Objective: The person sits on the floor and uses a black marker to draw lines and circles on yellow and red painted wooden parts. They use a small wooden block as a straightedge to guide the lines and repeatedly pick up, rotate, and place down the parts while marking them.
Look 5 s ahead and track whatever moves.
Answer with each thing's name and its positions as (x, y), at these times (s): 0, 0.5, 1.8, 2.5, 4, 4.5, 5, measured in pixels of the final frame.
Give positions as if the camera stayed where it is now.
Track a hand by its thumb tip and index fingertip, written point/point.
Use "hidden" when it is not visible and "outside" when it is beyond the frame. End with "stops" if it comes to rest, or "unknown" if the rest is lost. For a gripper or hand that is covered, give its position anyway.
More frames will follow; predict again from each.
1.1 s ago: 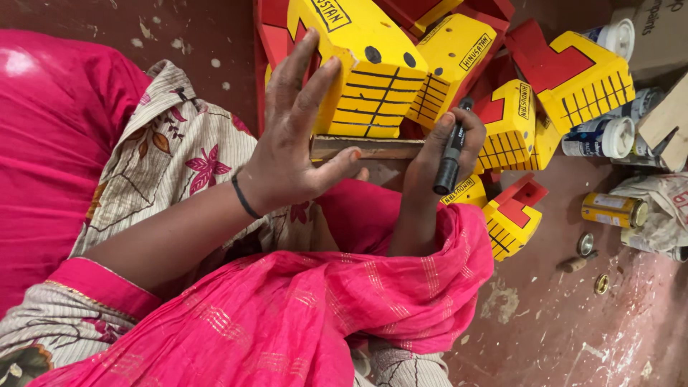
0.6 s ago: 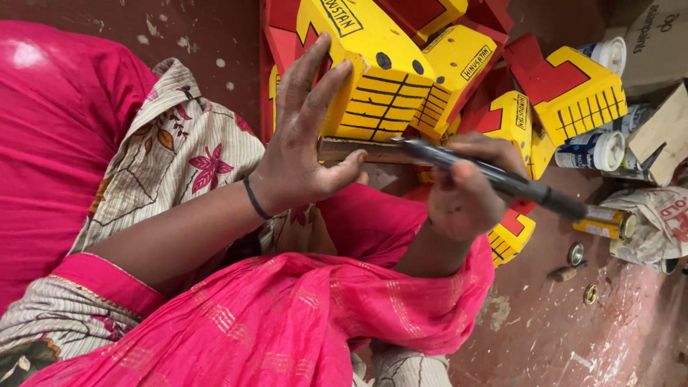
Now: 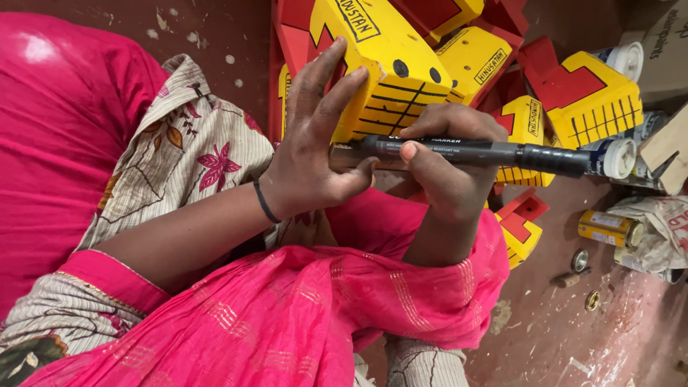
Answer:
black marker: (468, 153) (532, 166) (450, 170) (508, 161) (445, 145) stops
small wooden straightedge block: (376, 159) (386, 159) (374, 161) (388, 159) (226, 172) (228, 146) (257, 141)
yellow and red wooden toy truck body: (371, 67) (377, 72) (375, 76) (372, 74) (347, 80) stops
left hand: (372, 162)/(355, 78) (371, 164)/(351, 79) (371, 162)/(349, 83) (366, 162)/(337, 106) (276, 173)/(242, 142) (279, 146)/(253, 121) (305, 134)/(282, 123)
right hand: (411, 152)/(414, 139) (468, 157)/(473, 147) (408, 157)/(413, 147) (502, 140)/(494, 130) (418, 121)/(451, 120) (443, 123)/(444, 119) (465, 133)/(451, 114)

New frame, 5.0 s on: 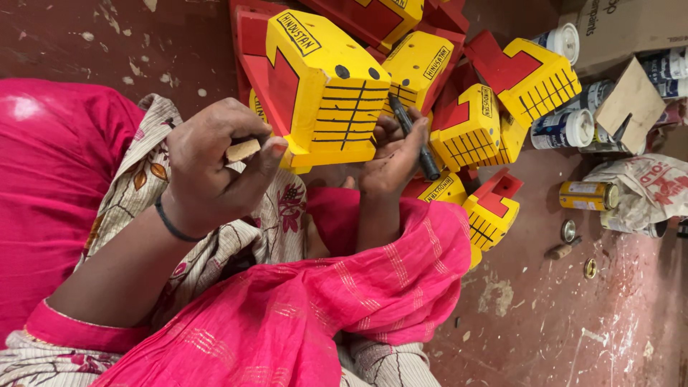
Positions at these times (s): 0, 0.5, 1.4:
black marker: (414, 138) (415, 148) (351, 95)
small wooden straightedge block: (243, 151) (254, 132) (224, 95)
yellow and red wooden toy truck body: (317, 88) (318, 87) (300, 69)
left hand: (283, 138)/(262, 131) (298, 141)/(271, 99) (255, 104)/(238, 78)
right hand: (430, 123)/(415, 109) (406, 117)/(397, 114) (294, 87)/(378, 72)

